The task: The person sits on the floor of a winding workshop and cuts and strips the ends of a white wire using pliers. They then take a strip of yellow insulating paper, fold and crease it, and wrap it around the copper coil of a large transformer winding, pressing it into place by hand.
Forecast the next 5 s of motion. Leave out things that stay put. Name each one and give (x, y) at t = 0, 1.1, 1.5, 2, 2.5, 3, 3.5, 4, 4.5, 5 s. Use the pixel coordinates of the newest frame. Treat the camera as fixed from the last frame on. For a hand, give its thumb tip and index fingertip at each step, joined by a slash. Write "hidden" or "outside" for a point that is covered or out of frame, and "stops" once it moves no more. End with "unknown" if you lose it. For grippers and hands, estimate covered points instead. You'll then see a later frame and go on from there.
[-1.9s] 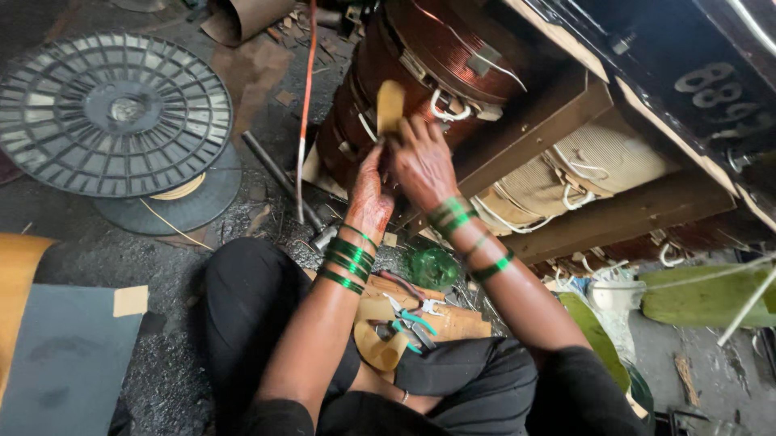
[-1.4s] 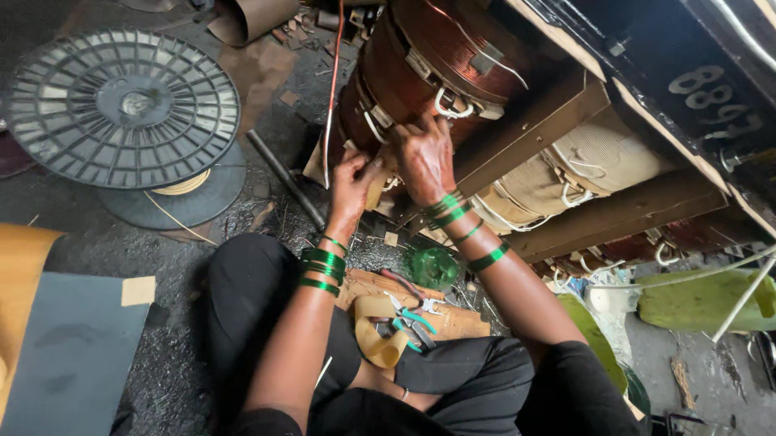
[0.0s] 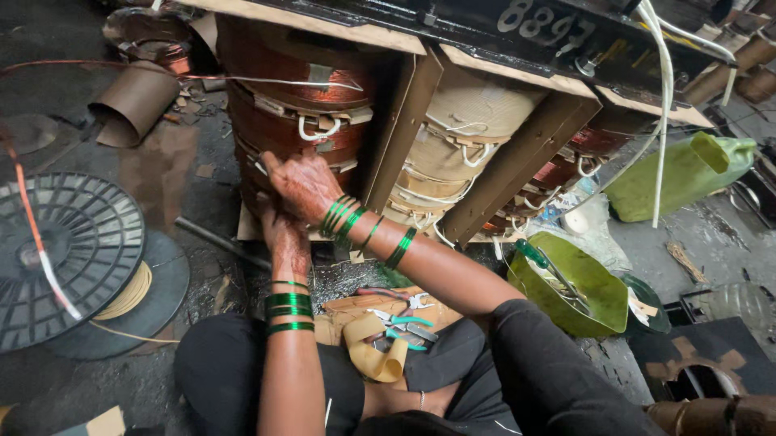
narrow yellow insulating paper strip: hidden (286, 160) (279, 176) (269, 195) (289, 165) (304, 178) (302, 186) (291, 198) (291, 200) (307, 187)
left hand: (264, 178)/(285, 160) (264, 173)/(277, 162) (275, 184)/(287, 172) (255, 184)/(272, 188) (289, 200)/(285, 188) (287, 186)/(294, 176) (289, 184)/(294, 175) (279, 189)/(288, 186) (285, 192)/(288, 189) (291, 181)/(300, 175)
right hand: (287, 193)/(269, 155) (283, 203)/(277, 191) (282, 189)/(263, 153) (289, 197)/(294, 190) (295, 197)/(296, 184) (319, 215)/(314, 195) (299, 199)/(311, 202) (302, 222)/(307, 217) (391, 287)/(401, 259) (389, 267)/(389, 244)

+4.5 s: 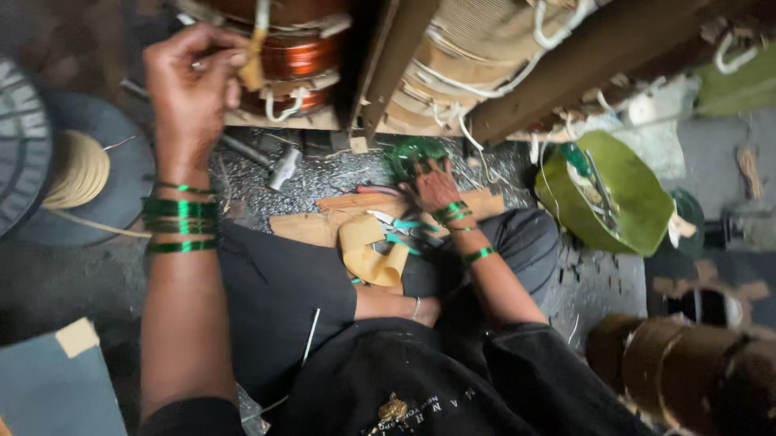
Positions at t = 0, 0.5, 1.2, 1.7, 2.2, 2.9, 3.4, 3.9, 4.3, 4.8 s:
narrow yellow insulating paper strip: (252, 68) (274, 47) hidden hidden (251, 5) hidden hidden hidden hidden hidden
wide curled yellow insulating paper strip: (367, 254) (367, 254) (367, 254) (367, 254) (367, 254) (367, 254) (367, 254) (364, 261) (414, 232) (479, 256)
left hand: (241, 54)/(245, 50) (249, 35)/(261, 25) (254, 20)/(266, 11) (234, 56)/(217, 27) (250, 10)/(244, 12) (235, 31)/(244, 19) unknown
right hand: (396, 181)/(412, 147) (394, 163)/(396, 134) (285, 77)/(257, 52) (262, 53)/(243, 25) (289, 47)/(241, 20) (292, 52)/(264, 25) unknown

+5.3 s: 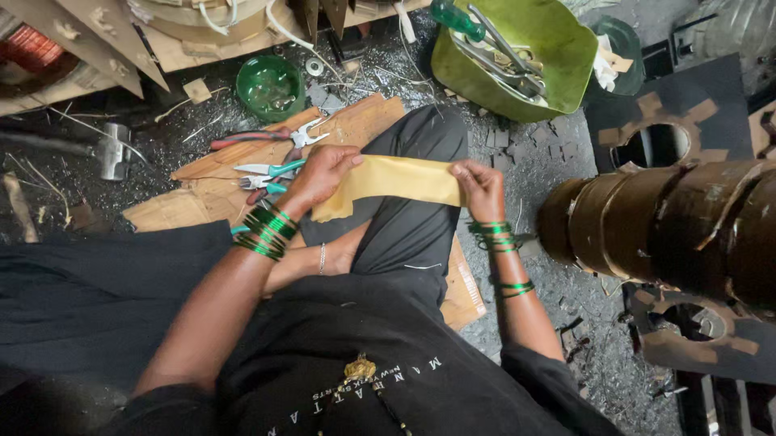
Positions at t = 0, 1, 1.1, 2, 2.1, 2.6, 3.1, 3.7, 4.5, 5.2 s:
wide curled yellow insulating paper strip: (394, 180) (395, 195) (393, 194) (333, 211) (320, 202) (298, 168) stops
folded yellow insulating paper piece: hidden hidden hidden (416, 205) (424, 192) (431, 172) (434, 192) (438, 198) (437, 194) (154, 218)
left hand: (369, 155)/(361, 166) (356, 179)/(355, 182) (355, 182)/(352, 182) (357, 149)/(353, 156) (324, 133)/(321, 140) (414, 191)/(409, 179) (389, 175)/(403, 173) (400, 190)/(403, 187) (413, 199)/(402, 189) (112, 296)/(133, 256)
right hand: (455, 168)/(450, 170) (453, 172)/(449, 172) (451, 172)/(451, 168) (398, 159)/(396, 159) (431, 131)/(427, 138) (473, 153)/(474, 145) (487, 195)/(479, 189) (483, 202)/(473, 197) (411, 156)/(421, 115) (243, 118)/(241, 59)

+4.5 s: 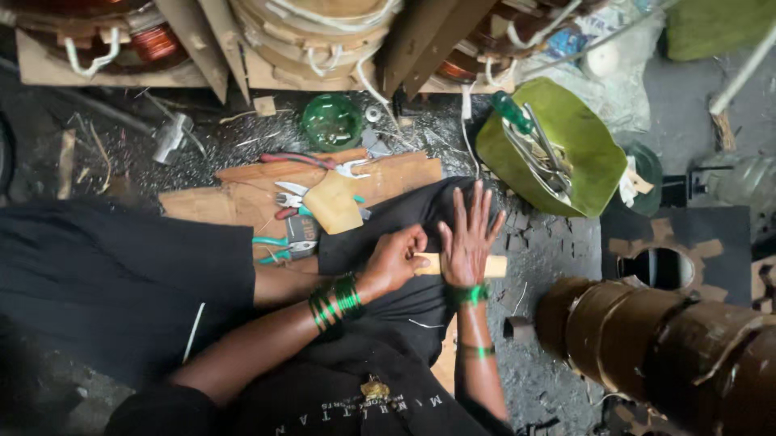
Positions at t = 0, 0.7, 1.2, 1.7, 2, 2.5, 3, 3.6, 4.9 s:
folded yellow insulating paper piece: (455, 264) (198, 219) (189, 221) (155, 232) (146, 249) (186, 148) (171, 131) (133, 134) (129, 45)
left hand: (429, 261)/(423, 250) (134, 282)/(166, 249) (128, 225)/(140, 212) (118, 155)/(131, 129) (103, 164)/(125, 145) (95, 91)/(68, 65) (111, 61)/(104, 41) (82, 42)/(69, 29) (116, 50)/(93, 34)
right hand: (440, 222)/(459, 190) (297, 145)/(312, 95) (312, 140)/(316, 106) (192, 175)/(149, 161) (208, 179)/(150, 178) (185, 96)/(193, 112) (162, 75)/(152, 75) (124, 67)/(113, 49) (145, 53)/(138, 53)

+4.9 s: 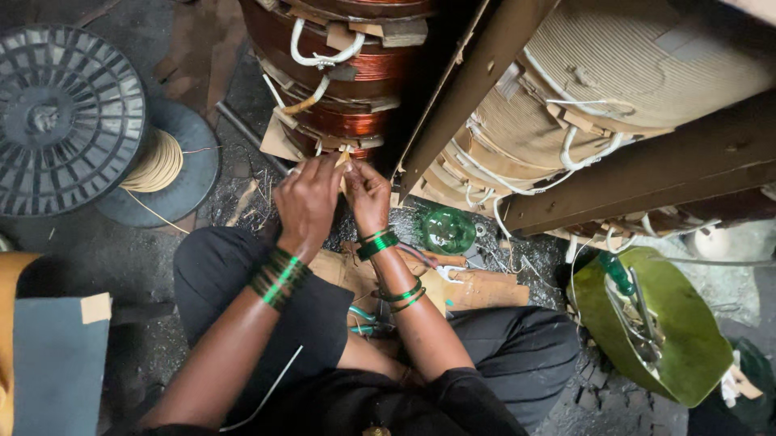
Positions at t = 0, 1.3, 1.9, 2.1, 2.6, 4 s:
folded yellow insulating paper piece: (343, 161) (357, 140) (346, 139) (331, 174) (321, 193) (326, 200)
left hand: (341, 167)/(332, 155) (316, 146)/(325, 142) (322, 165)/(316, 150) (331, 182)/(319, 178) (304, 156)/(311, 155) (329, 173)/(320, 178)
right hand: (346, 164)/(339, 161) (348, 168)/(334, 150) (347, 171)/(327, 155) (351, 166)/(342, 159) (354, 172)/(332, 152) (351, 185)/(325, 165)

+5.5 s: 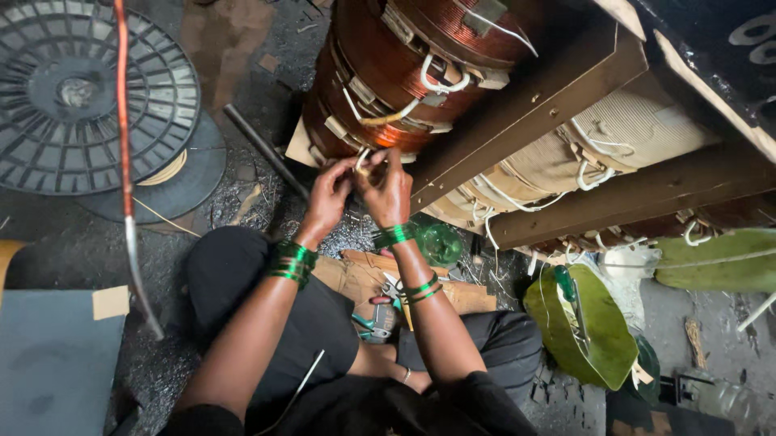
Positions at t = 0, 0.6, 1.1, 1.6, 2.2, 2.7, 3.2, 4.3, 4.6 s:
left hand: (357, 175)/(365, 154) (362, 166)/(349, 175) (360, 165)/(363, 164) (360, 162)/(357, 150) (353, 167)/(344, 166) (343, 166)/(336, 165) (351, 159)/(346, 165) (363, 160)/(366, 156) (361, 163)/(361, 156)
right hand: (361, 173)/(377, 165) (358, 182)/(363, 176) (369, 180)/(386, 182) (354, 182)/(367, 168) (418, 249)/(422, 232) (425, 270)/(440, 236) (359, 208)/(377, 189) (379, 178)/(380, 171) (362, 200)/(364, 172)

